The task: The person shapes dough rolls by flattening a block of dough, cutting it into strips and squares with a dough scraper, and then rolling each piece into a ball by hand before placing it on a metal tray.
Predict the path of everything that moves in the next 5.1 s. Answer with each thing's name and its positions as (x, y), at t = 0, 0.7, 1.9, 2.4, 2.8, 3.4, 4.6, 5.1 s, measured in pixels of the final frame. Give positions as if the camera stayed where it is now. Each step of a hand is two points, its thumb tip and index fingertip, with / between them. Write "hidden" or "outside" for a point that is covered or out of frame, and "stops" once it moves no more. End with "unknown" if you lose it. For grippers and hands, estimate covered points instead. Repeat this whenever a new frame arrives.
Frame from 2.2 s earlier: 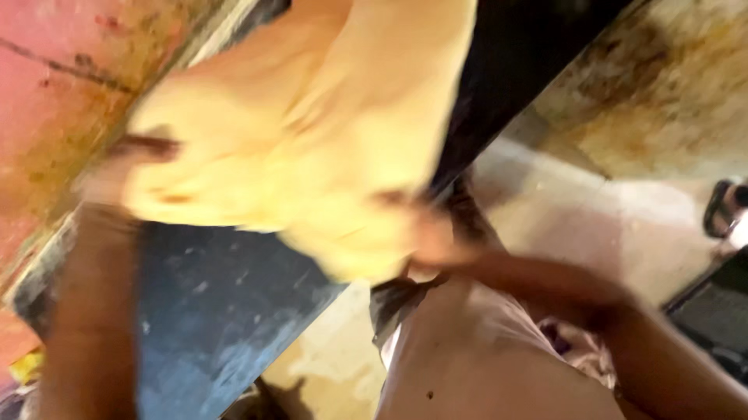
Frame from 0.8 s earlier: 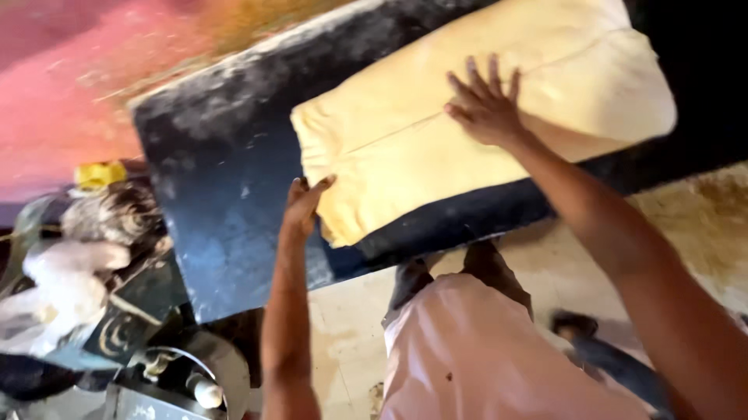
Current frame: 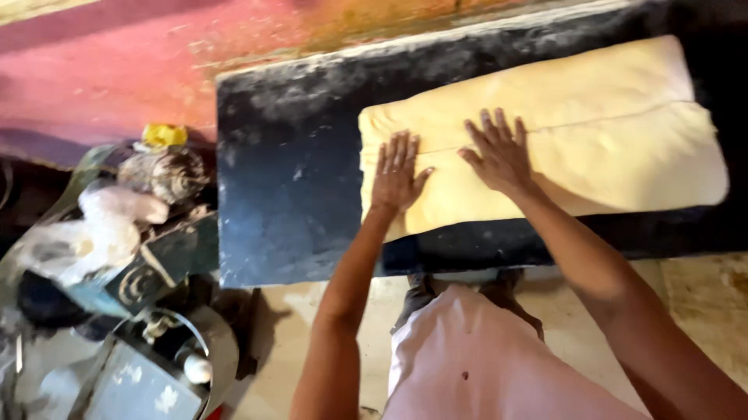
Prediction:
large folded dough slab: (543, 134) (541, 136) (477, 115) stops
pink-handled metal dough scraper: hidden outside hidden hidden hidden (194, 218) (228, 200) (261, 244)
red plastic scraper: hidden outside hidden hidden hidden (234, 236) (194, 129) (240, 249)
left hand: (431, 169)/(413, 136) (395, 116)/(380, 116) unknown
right hand: (462, 153)/(469, 122) (459, 142)/(467, 112) (466, 159)/(474, 130) (466, 157)/(474, 129) (466, 157)/(474, 128) (183, 244)/(182, 250) (155, 191)/(135, 190) (238, 256)/(231, 249)

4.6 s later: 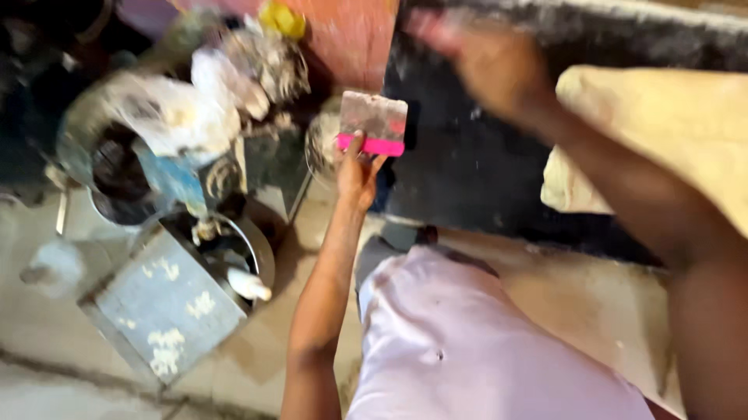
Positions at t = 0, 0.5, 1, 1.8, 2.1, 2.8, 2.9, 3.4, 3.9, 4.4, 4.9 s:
pink-handled metal dough scraper: (373, 124) (402, 182) (591, 248) outside outside outside outside outside outside outside outside
red plastic scraper: (430, 28) (410, 180) (689, 320) outside outside outside outside outside outside outside outside
left hand: (359, 138)/(351, 130) (392, 191)/(389, 190) (576, 242)/(573, 235) outside outside outside outside outside outside outside outside
right hand: (439, 84)/(412, 75) (431, 189)/(422, 179) (663, 331)/(677, 319) outside outside outside outside outside outside outside outside

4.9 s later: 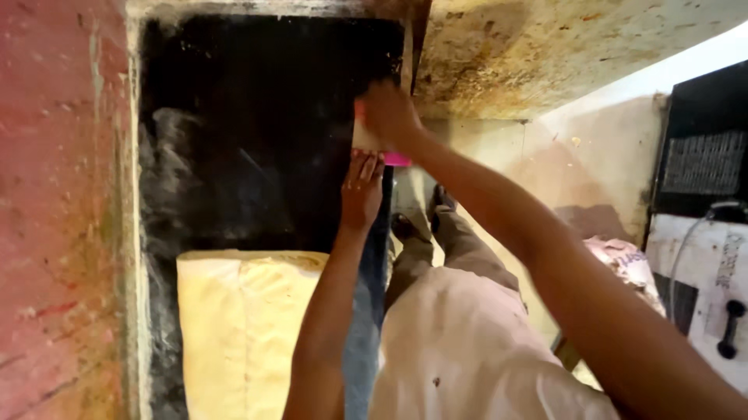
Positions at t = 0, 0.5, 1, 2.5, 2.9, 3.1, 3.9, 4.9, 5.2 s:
pink-handled metal dough scraper: (374, 136) (373, 106) (362, 130) (355, 110) (359, 112) (365, 120) (323, 243) outside outside
red plastic scraper: (360, 110) (416, 90) hidden (367, 96) (365, 45) (377, 44) (377, 44) hidden hidden
left hand: (378, 169)/(380, 157) (374, 126)/(370, 121) (379, 176)/(368, 160) (383, 149)/(375, 129) (373, 134)/(373, 116) (359, 136)/(355, 123) outside outside outside
right hand: (371, 113)/(375, 110) (422, 101)/(417, 92) (379, 156)/(378, 149) (365, 92)/(372, 90) (356, 63)/(361, 30) (373, 107)/(366, 91) (337, 260)/(316, 240) unknown

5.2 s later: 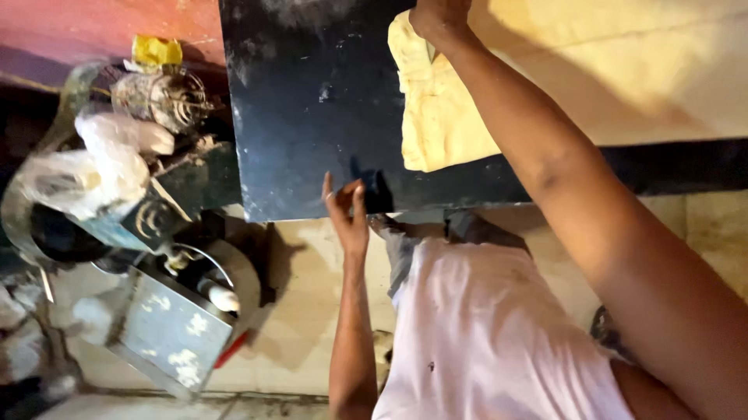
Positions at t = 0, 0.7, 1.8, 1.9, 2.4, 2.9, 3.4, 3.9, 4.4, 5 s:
pink-handled metal dough scraper: (430, 47) outside (434, 32) (439, 53) (425, 46) (438, 96) (449, 157) (564, 174) (562, 176) (587, 181)
long ragged dough strip: hidden (409, 82) (407, 89) (406, 89) (407, 79) (406, 82) (401, 90) outside (318, 25) (318, 25)
left hand: (357, 192)/(327, 176) (430, 102)/(416, 105) (410, 116)/(405, 115) (409, 115)/(404, 112) (411, 106)/(407, 104) (413, 106)/(407, 107) (393, 106)/(400, 93) outside (417, 87)/(400, 76) (457, 44)/(418, 65)
right hand: (421, 14)/outside (399, 2)/outside (435, 25)/(454, 3) (443, 37)/(466, 8) (430, 52)/(437, 35) (432, 111)/(440, 102) (443, 149)/(460, 133) (577, 156)/(580, 154) (574, 158)/(578, 162) (599, 162)/(599, 163)

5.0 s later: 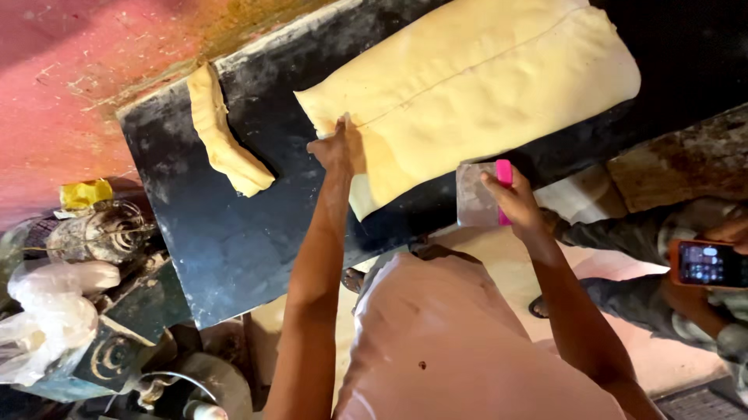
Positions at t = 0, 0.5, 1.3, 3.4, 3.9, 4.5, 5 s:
pink-handled metal dough scraper: (483, 194) (480, 190) (469, 191) hidden (565, 6) outside outside
left hand: (344, 115)/(321, 139) (319, 139)/(281, 136) (291, 137)/(294, 132) (434, 101)/(414, 77) (431, 101)/(413, 79) (428, 96)/(413, 72) (430, 95)/(413, 74)
right hand: (484, 176)/(486, 176) (478, 172)/(480, 169) (466, 177)/(473, 170) unknown

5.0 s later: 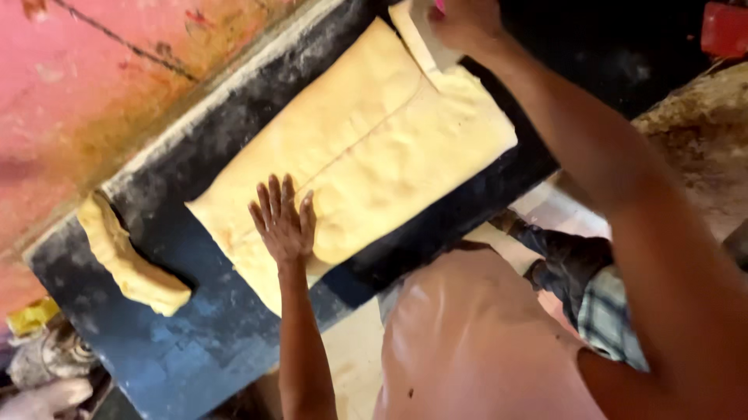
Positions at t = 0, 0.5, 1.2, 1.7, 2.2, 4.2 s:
pink-handled metal dough scraper: (435, 31) (435, 79) (449, 107) (456, 105) (470, 115) (250, 403)
smooth dough strip: (435, 61) (435, 61) (435, 61) (435, 61) (435, 61) outside
left hand: (307, 198)/(286, 178) (306, 202)/(285, 181) (307, 202)/(287, 181) (305, 202)/(286, 181) (306, 203)/(284, 183) (170, 300)/(193, 252)
right hand: (432, 20)/(441, 5) (444, 84)/(445, 57) (444, 95)/(442, 81) (454, 96)/(449, 86) (460, 110)/(470, 90) (151, 390)/(78, 366)

